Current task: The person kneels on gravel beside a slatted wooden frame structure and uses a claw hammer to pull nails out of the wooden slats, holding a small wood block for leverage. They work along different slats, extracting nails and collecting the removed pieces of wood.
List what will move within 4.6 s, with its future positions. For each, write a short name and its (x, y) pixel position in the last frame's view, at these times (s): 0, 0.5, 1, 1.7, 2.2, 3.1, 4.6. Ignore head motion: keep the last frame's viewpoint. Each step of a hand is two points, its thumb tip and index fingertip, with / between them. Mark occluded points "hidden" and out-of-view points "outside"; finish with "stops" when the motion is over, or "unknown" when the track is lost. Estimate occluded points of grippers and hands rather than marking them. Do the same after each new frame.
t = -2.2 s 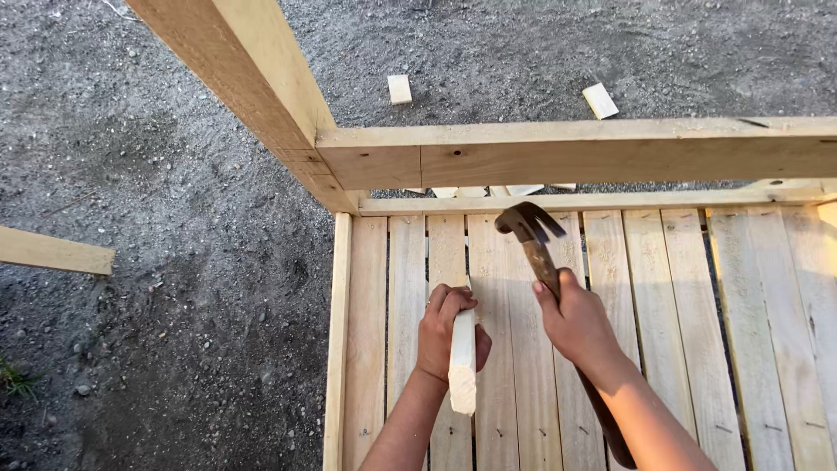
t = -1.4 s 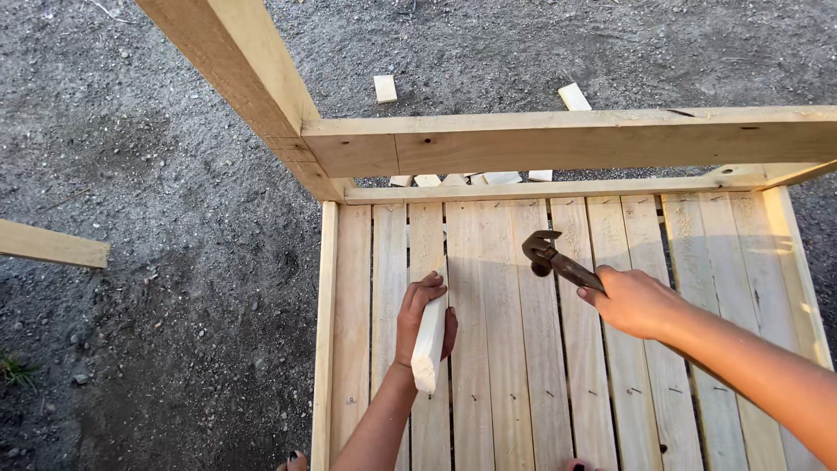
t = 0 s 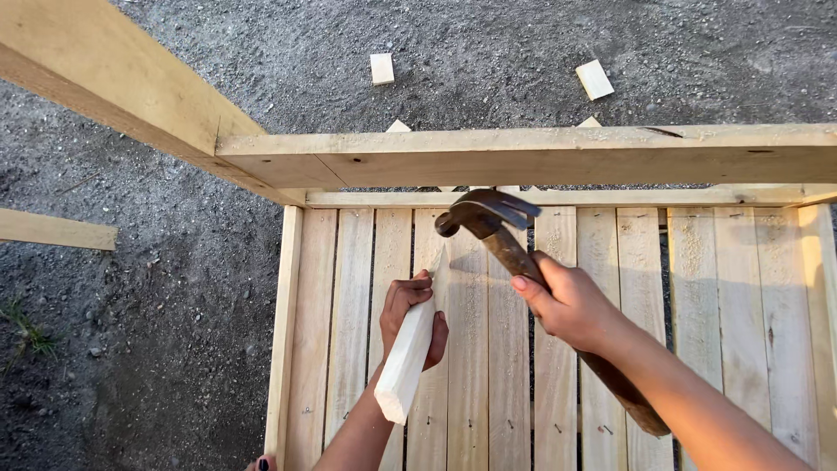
claw hammer with wooden handle: (536, 281) (514, 285) (495, 251) (569, 283) (540, 302) (533, 278) (632, 317)
long pale wood block: (411, 347) (377, 338) (366, 297) (389, 324) (396, 334) (458, 356) (428, 337)
left hand: (437, 310)/(428, 297) (413, 306)/(401, 289) (407, 291)/(396, 265) (429, 312)/(420, 282) (440, 315)/(428, 287) (480, 340)/(464, 305) (460, 332)/(458, 296)
right hand: (513, 280)/(528, 288) (492, 287)/(513, 295) (471, 256)/(487, 264) (565, 304)/(584, 305) (528, 303)/(539, 314) (536, 306)/(566, 312) (617, 313)/(653, 295)

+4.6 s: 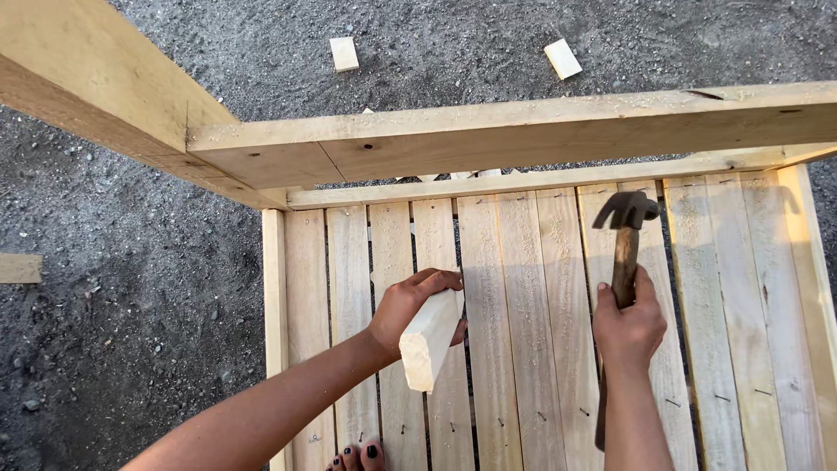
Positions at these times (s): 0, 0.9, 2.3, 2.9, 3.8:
long pale wood block: (430, 334) (429, 342) (457, 368) (373, 294) (398, 213)
left hand: (462, 324)/(457, 288) (461, 327)/(458, 290) (490, 333)/(491, 297) (424, 284)/(408, 253) (420, 275)/(398, 246)
right hand: (603, 286)/(634, 265) (480, 204)/(485, 203) (515, 248)/(515, 235) (456, 242)/(484, 217) (476, 208)/(486, 200)

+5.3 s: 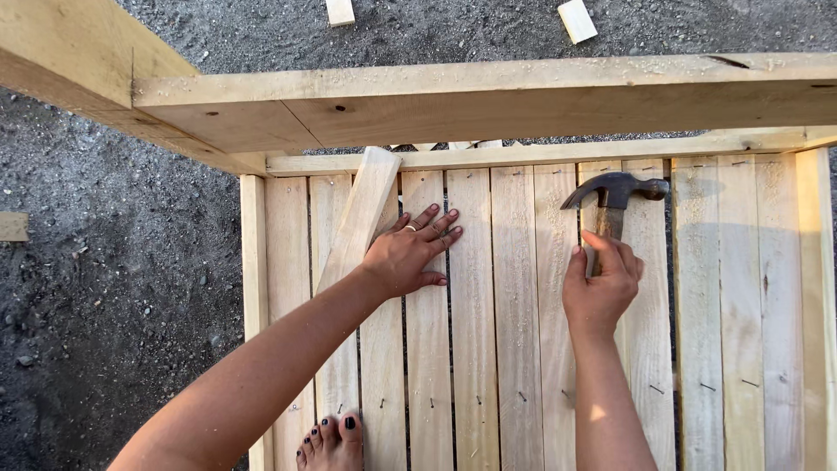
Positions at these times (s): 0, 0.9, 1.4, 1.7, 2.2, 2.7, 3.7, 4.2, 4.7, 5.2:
claw hammer with wooden handle: (605, 255) (594, 269) (578, 277) (540, 293) (513, 268) (530, 262) (518, 267) (514, 273) (524, 266) (505, 213)
left hand: (445, 286)/(461, 229) (439, 282)/(455, 226) (441, 283)/(457, 225) (441, 281)/(458, 224) (443, 282)/(458, 223) (447, 281)/(463, 225) (448, 283)/(465, 230) (446, 280)/(463, 226) (448, 282)/(465, 229) (453, 266)/(465, 225)
right hand: (579, 250)/(586, 234) (573, 253)/(609, 248) (565, 256)/(572, 250) (518, 263)/(517, 268) (488, 239)/(506, 247) (509, 235)/(522, 247) (500, 246)/(515, 249) (490, 238)/(511, 250) (502, 238)/(520, 247) (500, 232)/(522, 234)

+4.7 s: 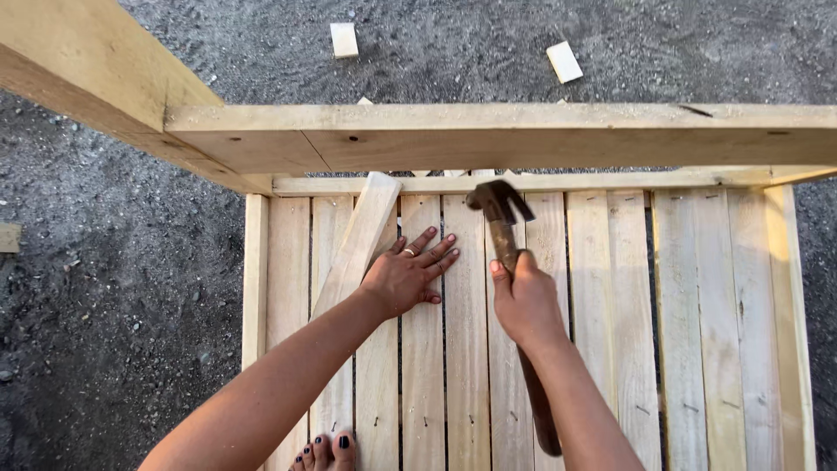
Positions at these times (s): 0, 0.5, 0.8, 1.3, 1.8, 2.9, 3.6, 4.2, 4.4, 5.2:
claw hammer with wooden handle: (515, 290) (495, 237) (537, 246) (597, 284) (554, 224) (595, 268) (605, 285) (549, 307) (550, 297) (572, 293)
long pale wood block: (360, 241) (360, 241) (360, 241) (360, 241) (372, 233) (526, 317) (489, 248) (554, 315) (570, 328) (542, 302)
left hand: (441, 304)/(459, 252) (447, 288)/(459, 248) (461, 209)/(469, 199) (411, 205)/(440, 173) (348, 234)/(307, 225) (455, 265)/(430, 235) (472, 261)/(454, 237) (473, 286)/(456, 251) (476, 286)/(461, 251) (488, 298)/(473, 261)
right hand: (494, 262)/(511, 271) (492, 256)/(513, 258) (545, 271)/(564, 264) (574, 288)/(588, 279) (555, 241)/(568, 233) (561, 255)/(574, 255) (568, 270)/(585, 279) (528, 290)/(536, 305) (535, 271)/(530, 281) (552, 268)/(554, 276)

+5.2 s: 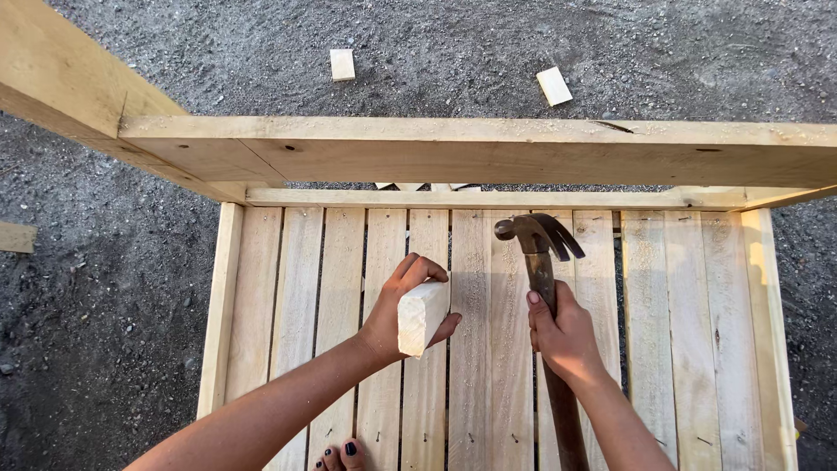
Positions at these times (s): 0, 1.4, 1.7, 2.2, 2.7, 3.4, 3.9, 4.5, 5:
claw hammer with wooden handle: (549, 321) (544, 326) (539, 319) (535, 301) (536, 322) (523, 309) (538, 319) (542, 311) (541, 310)
long pale wood block: (424, 314) (443, 311) (425, 303) (420, 296) (427, 307) (430, 305) (439, 307) (433, 300) (434, 292)
left hand: (457, 320)/(442, 282) (462, 314)/(451, 282) (455, 310)/(441, 282) (451, 308)/(440, 280) (455, 307)/(447, 278) (457, 303)/(450, 272) (464, 310)/(456, 278) (459, 304)/(449, 276) (461, 301)/(450, 270)
right hand: (529, 294)/(533, 302) (526, 311)/(540, 302) (521, 304)/(535, 298) (516, 280)/(528, 279) (518, 301)/(529, 298) (500, 285)/(511, 290) (518, 293)/(528, 293) (525, 290)/(536, 298) (525, 282)/(535, 291)

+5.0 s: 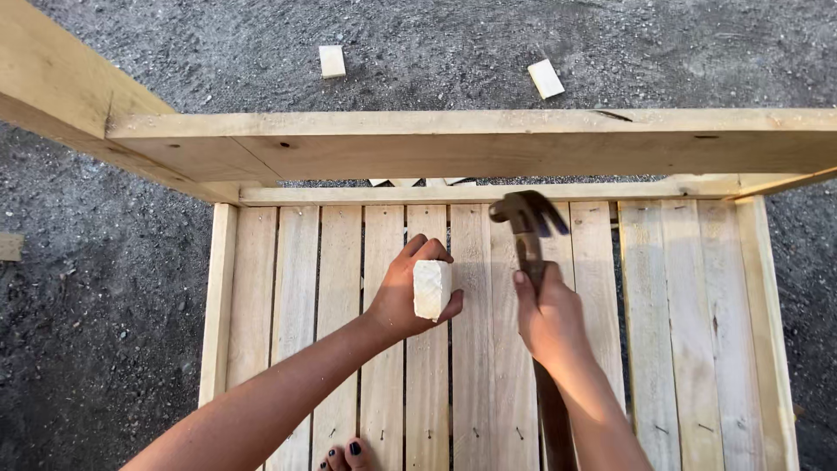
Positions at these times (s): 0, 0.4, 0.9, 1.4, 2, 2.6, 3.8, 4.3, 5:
claw hammer with wooden handle: (539, 304) (518, 300) (639, 312) (628, 306) (583, 280) (607, 281) (613, 291) (588, 310) (574, 314)
long pale wood block: (432, 288) (423, 293) (343, 276) (408, 315) (441, 342) (452, 348) (464, 329) (485, 329) (488, 333)
left hand: (459, 297)/(448, 266) (454, 301)/(439, 275) (396, 309)/(369, 246) (453, 292)/(423, 272) (471, 317)/(455, 299) (480, 325)/(464, 305) (480, 311)/(471, 281) (493, 309)/(475, 288) (496, 308)/(477, 288)
right hand: (522, 275)/(532, 285) (489, 258)/(503, 269) (603, 305)/(618, 310) (579, 282)/(598, 292) (523, 257)/(536, 261) (540, 261)/(558, 266) (564, 263)/(587, 270) (563, 275)/(568, 287) (552, 285)/(551, 294)

